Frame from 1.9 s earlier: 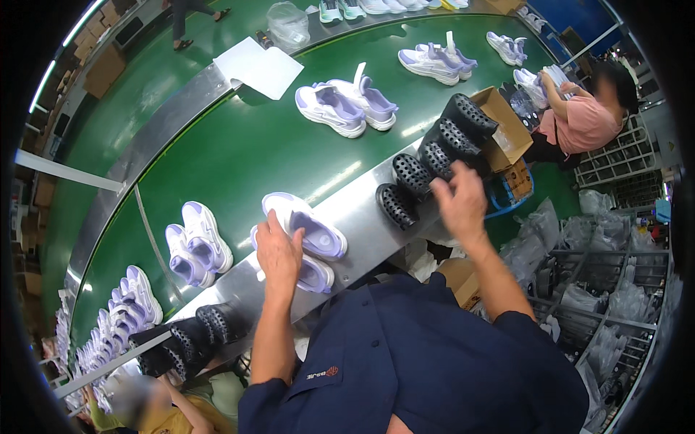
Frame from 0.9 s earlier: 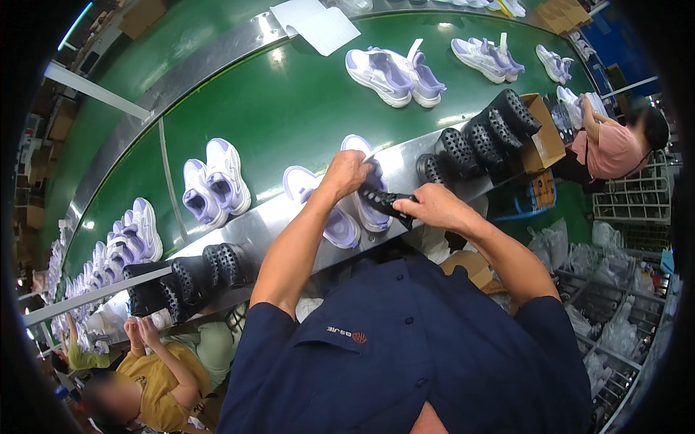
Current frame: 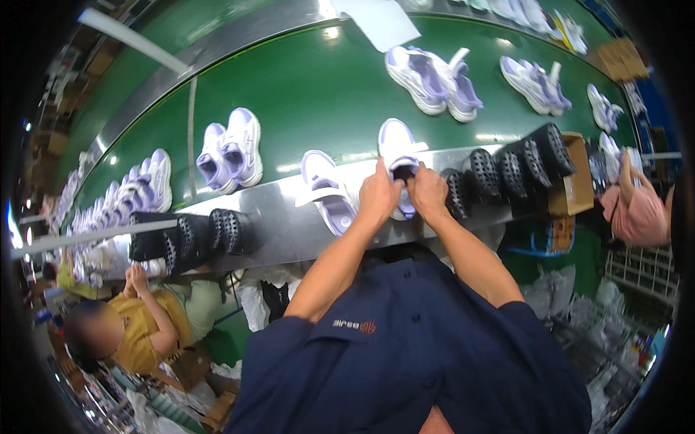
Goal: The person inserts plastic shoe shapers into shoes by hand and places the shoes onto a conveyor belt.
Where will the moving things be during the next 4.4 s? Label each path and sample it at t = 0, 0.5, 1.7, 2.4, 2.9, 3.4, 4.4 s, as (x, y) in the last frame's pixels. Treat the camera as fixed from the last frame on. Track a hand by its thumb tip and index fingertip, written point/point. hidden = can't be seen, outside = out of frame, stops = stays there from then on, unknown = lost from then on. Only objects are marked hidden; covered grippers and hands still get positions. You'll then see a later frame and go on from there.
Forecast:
white and lavender sneaker: (399, 163) (388, 184) (382, 181) stops
white and lavender sneaker: (328, 192) (347, 181) (322, 187) (344, 175) (328, 182) stops
black perforated shoe shaper: (403, 173) (397, 191) hidden hidden hidden hidden hidden
black perforated shoe shaper: hidden hidden (284, 205) (370, 230) (352, 192) (334, 197) hidden
left hand: (397, 184)/(381, 163) (344, 206)/(331, 186) (286, 246)/(260, 231) (347, 185)/(331, 173) (347, 176)/(345, 176) (332, 188)/(319, 172) (320, 201)/(320, 184)
right hand: (412, 179)/(418, 171) (399, 208)/(416, 197) (291, 226)/(298, 214) (378, 244)/(406, 238) (355, 202)/(363, 193) (345, 200)/(344, 184) (341, 199)/(322, 182)

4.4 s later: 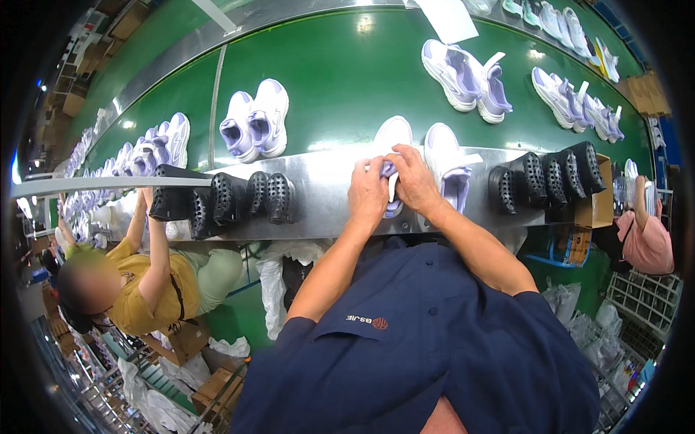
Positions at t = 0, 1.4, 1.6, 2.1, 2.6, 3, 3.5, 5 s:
white and lavender sneaker: (447, 165) (445, 167) (434, 165) (406, 167) (352, 109) (314, 102) stops
white and lavender sneaker: (392, 161) (387, 168) (387, 168) (376, 164) (313, 104) (275, 112) stops
white and lavender sneaker: (489, 90) (489, 90) (489, 90) (489, 90) (489, 90) (485, 87) (471, 109) (465, 164)
white and lavender sneaker: (451, 75) (451, 75) (451, 75) (451, 75) (451, 75) (448, 68) (428, 84) (384, 167)
left hand: (380, 177)/(384, 159) (441, 193)/(439, 189) (434, 205)/(434, 198) (403, 226)/(410, 203) (343, 140)/(339, 127) (471, 119)/(472, 90) (449, 124)/(438, 117) (448, 176)/(447, 131)
right hand: (402, 177)/(390, 157) (454, 190)/(449, 180) (444, 192)/(443, 168) (422, 204)/(427, 195) (489, 204)/(484, 200) (514, 256)/(512, 253) (563, 258)/(567, 256) (476, 188)/(489, 182)

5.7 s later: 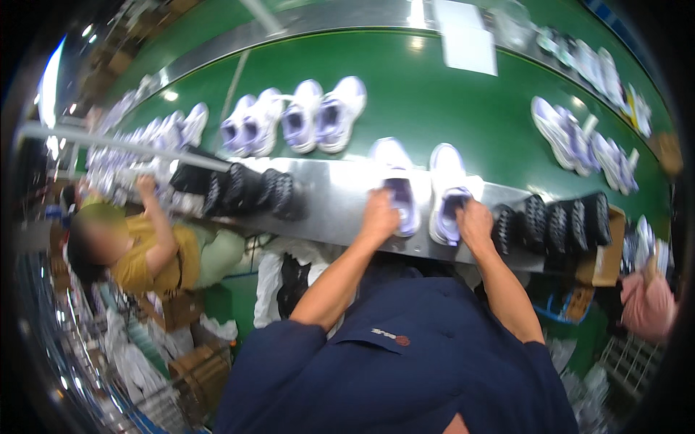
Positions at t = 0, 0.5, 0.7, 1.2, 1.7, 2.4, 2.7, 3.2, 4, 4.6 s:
white and lavender sneaker: (395, 184) (413, 177) (413, 177) (413, 177) (413, 177) (407, 185) (405, 182) (411, 187) (413, 185) (411, 198)
black perforated shoe shaper: (216, 191) (216, 191) (218, 193) (393, 194) (419, 243) (420, 197) (413, 190) (417, 193) hidden hidden
left hand: (395, 205)/(391, 191) (232, 206)/(222, 204) (218, 211)/(202, 211) (386, 233)/(362, 194) (420, 198)/(423, 194) (422, 177)/(421, 178) (415, 178)/(416, 170) (393, 208)/(395, 187) (412, 197)/(414, 194) (388, 218)/(380, 196)
right hand: (457, 210)/(468, 204) (452, 238)/(456, 242) (417, 233)/(423, 235) (398, 198)/(398, 189) (418, 262)/(447, 252) (420, 212)/(431, 198) (413, 199)/(419, 187) (421, 190)/(437, 180) (454, 162)/(443, 180) (422, 187)/(422, 189)

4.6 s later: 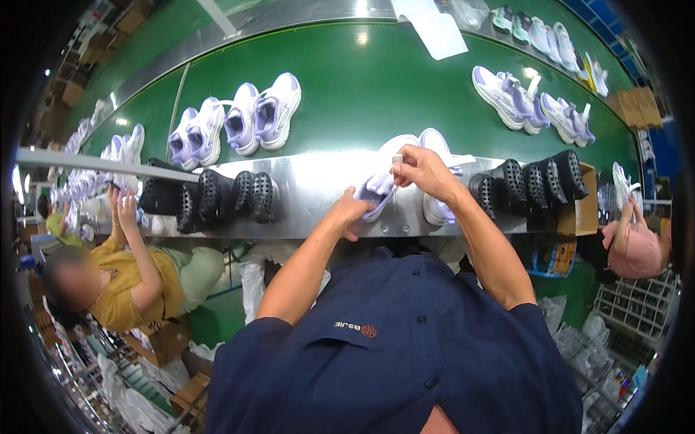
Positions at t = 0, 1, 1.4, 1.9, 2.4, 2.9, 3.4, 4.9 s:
white and lavender sneaker: (438, 168) (438, 168) (438, 168) (438, 168) (440, 177) (431, 176) (428, 182) (409, 181)
white and lavender sneaker: (387, 179) (367, 210) (353, 189) (367, 177) stops
left hand: (362, 206)/(350, 186) (328, 190)/(353, 162) (328, 205)/(326, 187) (347, 195)/(343, 182) (416, 193)/(408, 188) (389, 187)/(385, 184) (403, 207)/(392, 209) (395, 187)/(386, 196)
right hand: (395, 167)/(395, 169) (369, 197)/(374, 197) (375, 173)/(384, 166) (366, 198)/(371, 192) (428, 203)/(447, 196) (400, 190)/(400, 180) (426, 202)/(435, 187) (424, 184)/(421, 194)

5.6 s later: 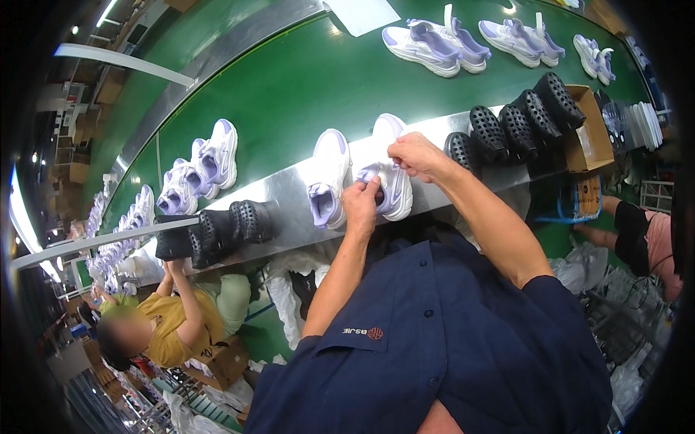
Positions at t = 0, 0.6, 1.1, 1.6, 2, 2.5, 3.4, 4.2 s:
white and lavender sneaker: (390, 168) (390, 166) (395, 165) (394, 167) (361, 169) (270, 134) stops
white and lavender sneaker: (328, 178) (328, 178) (328, 178) (328, 178) (320, 172) (250, 140) (240, 152) (240, 152)
white and lavender sneaker: (456, 46) (456, 46) (456, 46) (456, 46) (456, 46) (430, 39) (382, 154) (390, 157)
white and lavender sneaker: (421, 51) (421, 51) (421, 51) (421, 51) (421, 51) (399, 50) (324, 159) (324, 159)
black perforated shoe shaper: (517, 131) (517, 131) (517, 131) (517, 131) (517, 131) (518, 130) (519, 129) (416, 176)
left hand: (379, 178)/(381, 187) (377, 178)/(379, 186) (386, 179)/(382, 175) (343, 226)/(338, 209) (356, 218)/(359, 204) (269, 179)/(263, 159) (376, 168)/(369, 158) (383, 151)/(382, 150)
right hand: (393, 156)/(400, 163) (394, 184)/(397, 190) (405, 187)/(415, 179) (408, 188)/(415, 184) (383, 175)/(385, 159) (440, 81)/(436, 68) (522, 146)/(540, 141) (426, 183)/(450, 194)

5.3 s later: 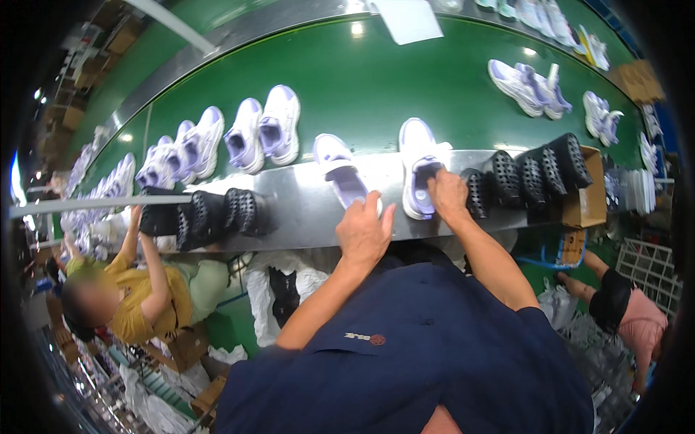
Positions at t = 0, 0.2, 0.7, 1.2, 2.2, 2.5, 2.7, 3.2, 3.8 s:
white and lavender sneaker: (420, 167) (404, 173) (403, 178) (403, 170) stops
white and lavender sneaker: (343, 176) (351, 176) (366, 173) (366, 173) (366, 173) (366, 173) (355, 175) (353, 181) (358, 186)
black perforated shoe shaper: (186, 227) (186, 227) (186, 227) (186, 232) (382, 231) (388, 188) (375, 180) (369, 189) (361, 193)
left hand: (397, 210)/(382, 189) (391, 214)/(370, 204) (204, 230)/(189, 238) (192, 249)/(180, 253) (371, 186)/(367, 178) (372, 166)/(371, 159) (363, 164)/(364, 160) (354, 180)/(348, 161) (348, 202)/(337, 187)
right hand: (430, 180)/(439, 176) (418, 182)/(427, 177) (417, 214)/(425, 217) (380, 219)/(389, 222) (386, 246)/(412, 234) (396, 204)/(412, 196) (380, 193)/(382, 177) (378, 197)/(389, 176) (364, 181)/(357, 160)

